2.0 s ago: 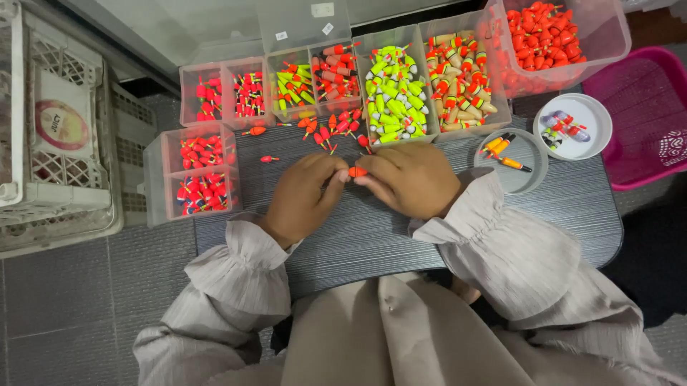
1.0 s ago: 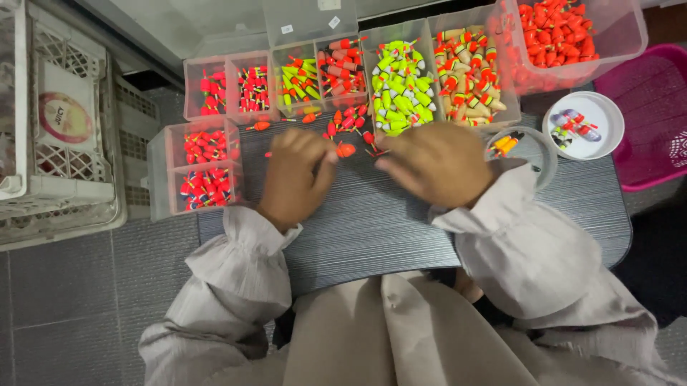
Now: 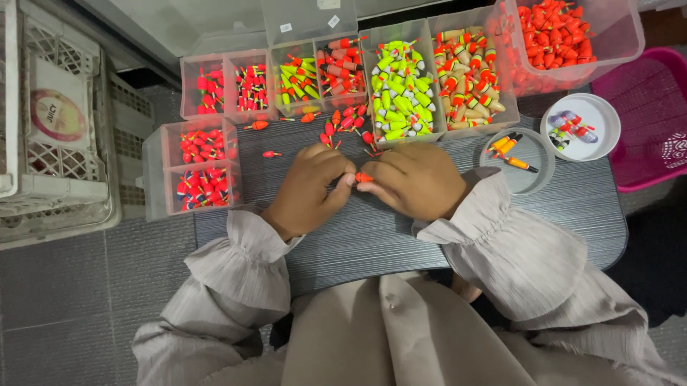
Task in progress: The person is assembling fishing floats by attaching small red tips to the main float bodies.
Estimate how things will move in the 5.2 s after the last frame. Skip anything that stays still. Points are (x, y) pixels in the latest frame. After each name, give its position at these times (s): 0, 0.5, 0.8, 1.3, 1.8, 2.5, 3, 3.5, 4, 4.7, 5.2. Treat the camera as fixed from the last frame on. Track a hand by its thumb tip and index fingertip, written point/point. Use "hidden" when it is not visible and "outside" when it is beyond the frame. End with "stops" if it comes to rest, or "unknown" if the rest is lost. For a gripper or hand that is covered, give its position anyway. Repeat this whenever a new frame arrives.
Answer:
orange fishing float: (259, 125) (259, 125) (259, 125) (259, 125) (259, 125) (259, 125) (259, 125) (259, 125) (267, 127) (277, 129) (345, 152)
left hand: (352, 174)/(351, 184) (351, 173)/(350, 182) (353, 173)/(353, 181) (352, 171)/(351, 181) (353, 172)/(353, 180) (353, 173)/(350, 182) (353, 173)/(353, 183) (352, 172)/(351, 182) (290, 138)/(281, 124) (279, 142)/(258, 134) (334, 157)/(334, 153)
right hand: (362, 183)/(363, 168) (361, 183)/(360, 166) (360, 182)/(361, 161) (365, 180)/(363, 165) (360, 183)/(361, 164) (360, 185)/(361, 163) (361, 184)/(365, 168) (364, 181)/(363, 167) (459, 92)/(480, 95) (536, 49)/(576, 8) (392, 150)/(397, 134)

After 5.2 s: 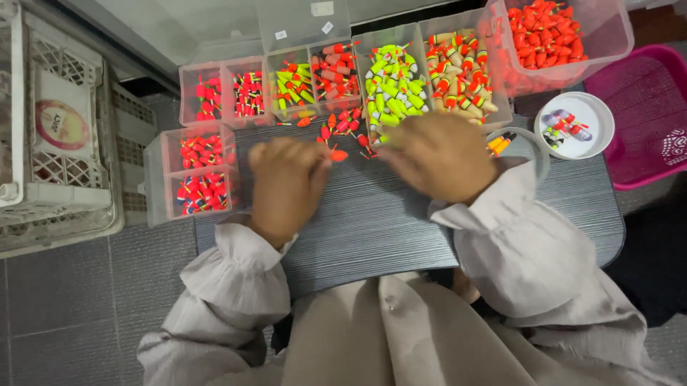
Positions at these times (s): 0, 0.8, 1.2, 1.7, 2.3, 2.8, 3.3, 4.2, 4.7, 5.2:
orange fishing float: (338, 155) (353, 173) (355, 179) (354, 179) (354, 179) (353, 179) (355, 179) (354, 179) (391, 133) hidden
left hand: (329, 161)/(329, 157) (343, 173)/(347, 169) (345, 178)/(349, 177) (344, 176)/(348, 177) (345, 177)/(346, 177) (344, 175)/(347, 177) (345, 177)/(347, 178) (346, 176)/(347, 175) (326, 154)/(320, 144) (313, 147)/(301, 127)
right hand: (384, 153)/(388, 137) (355, 179)/(356, 164) (355, 183)/(356, 167) (353, 188)/(355, 164) (354, 184)/(355, 166) (358, 181)/(355, 167) (355, 184)/(356, 167) (357, 181)/(357, 166) (399, 144)/(404, 132) (538, 39)/(569, 6)

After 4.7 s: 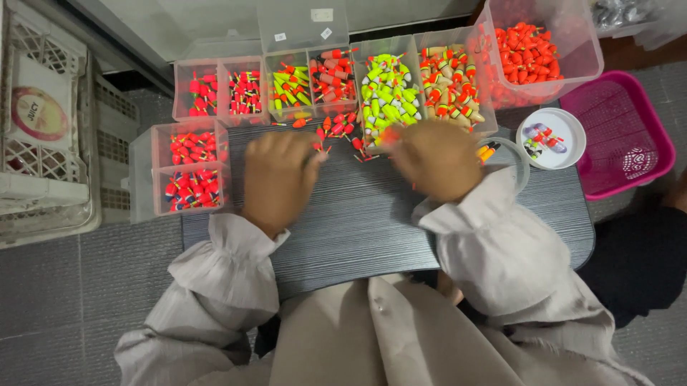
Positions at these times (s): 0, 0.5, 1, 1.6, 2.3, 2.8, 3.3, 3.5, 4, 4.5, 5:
orange fishing float: (299, 123) (308, 133) (315, 141) (400, 186) (366, 180) (360, 176) stops
left hand: (324, 154)/(318, 144) (308, 147)/(299, 127) (311, 151)/(309, 142) (372, 202)/(374, 179) (353, 178)/(357, 184) (350, 176)/(351, 183) (346, 169)/(349, 179) stops
right hand: (394, 148)/(399, 136) (526, 56)/(554, 28) (457, 96)/(466, 103) (398, 145)/(398, 138) (378, 188)/(373, 162) (348, 190)/(345, 158) (357, 180)/(357, 165) (357, 177)/(360, 163) (353, 176)/(358, 164) stops

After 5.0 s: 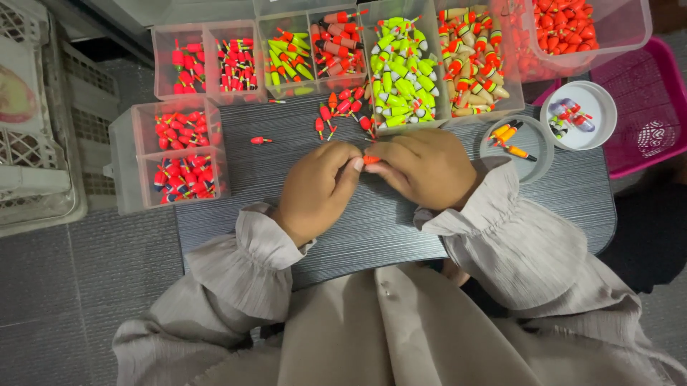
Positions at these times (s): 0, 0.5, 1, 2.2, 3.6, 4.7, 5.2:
orange fishing float: (371, 161) (383, 143) hidden hidden hidden hidden hidden
orange fishing float: (333, 101) (333, 101) hidden (367, 170) (367, 166) stops
left hand: (360, 156)/(363, 166) (363, 150)/(365, 147) (341, 129)/(340, 110) (363, 163)/(366, 171) stops
right hand: (368, 164)/(367, 147) (385, 149)/(383, 130) (583, 26)/outside (368, 177)/(370, 161) (369, 170)/(372, 157) stops

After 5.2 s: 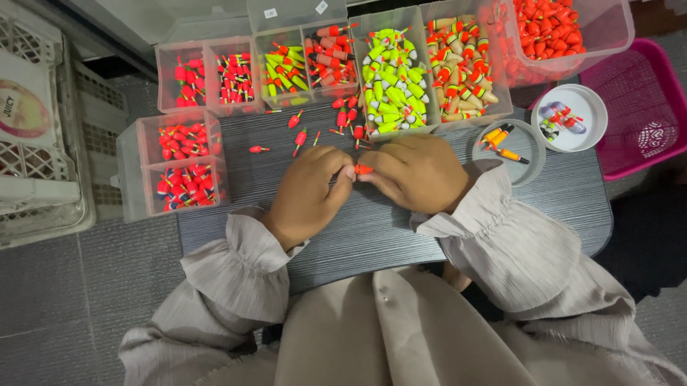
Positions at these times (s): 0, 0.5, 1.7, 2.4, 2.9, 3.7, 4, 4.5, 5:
red fishing float: (294, 121) (294, 121) (356, 164) (357, 166) (358, 170) (363, 175) (320, 160) hidden hidden
small red fishing float: (257, 149) (257, 149) (257, 149) (257, 149) (257, 149) (257, 149) (257, 149) (257, 149) (353, 169)
left hand: (353, 164)/(354, 175) (353, 160)/(357, 168) (356, 169)/(359, 158) (359, 169)/(360, 163) (363, 177)/(360, 163) (367, 181)/(365, 164) (326, 166)/(323, 156) (244, 140)/(246, 150) (354, 182)/(355, 169)

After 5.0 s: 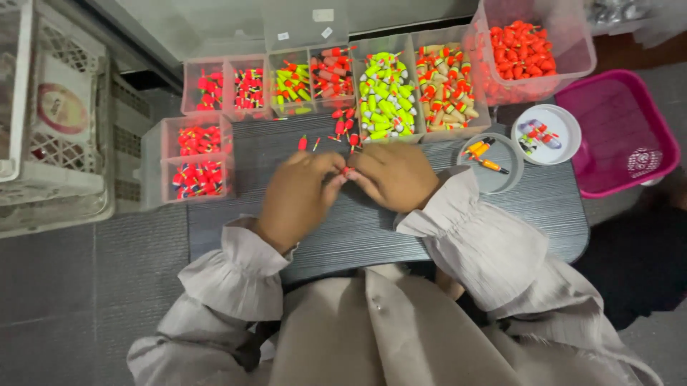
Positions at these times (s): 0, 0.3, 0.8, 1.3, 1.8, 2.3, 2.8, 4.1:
right hand: (350, 176)/(350, 162) (350, 177)/(359, 175) (349, 181)/(362, 182) (350, 176)/(360, 180) (350, 175)/(361, 179) (350, 176)/(359, 178) (351, 176)/(355, 174) (351, 175)/(354, 173)

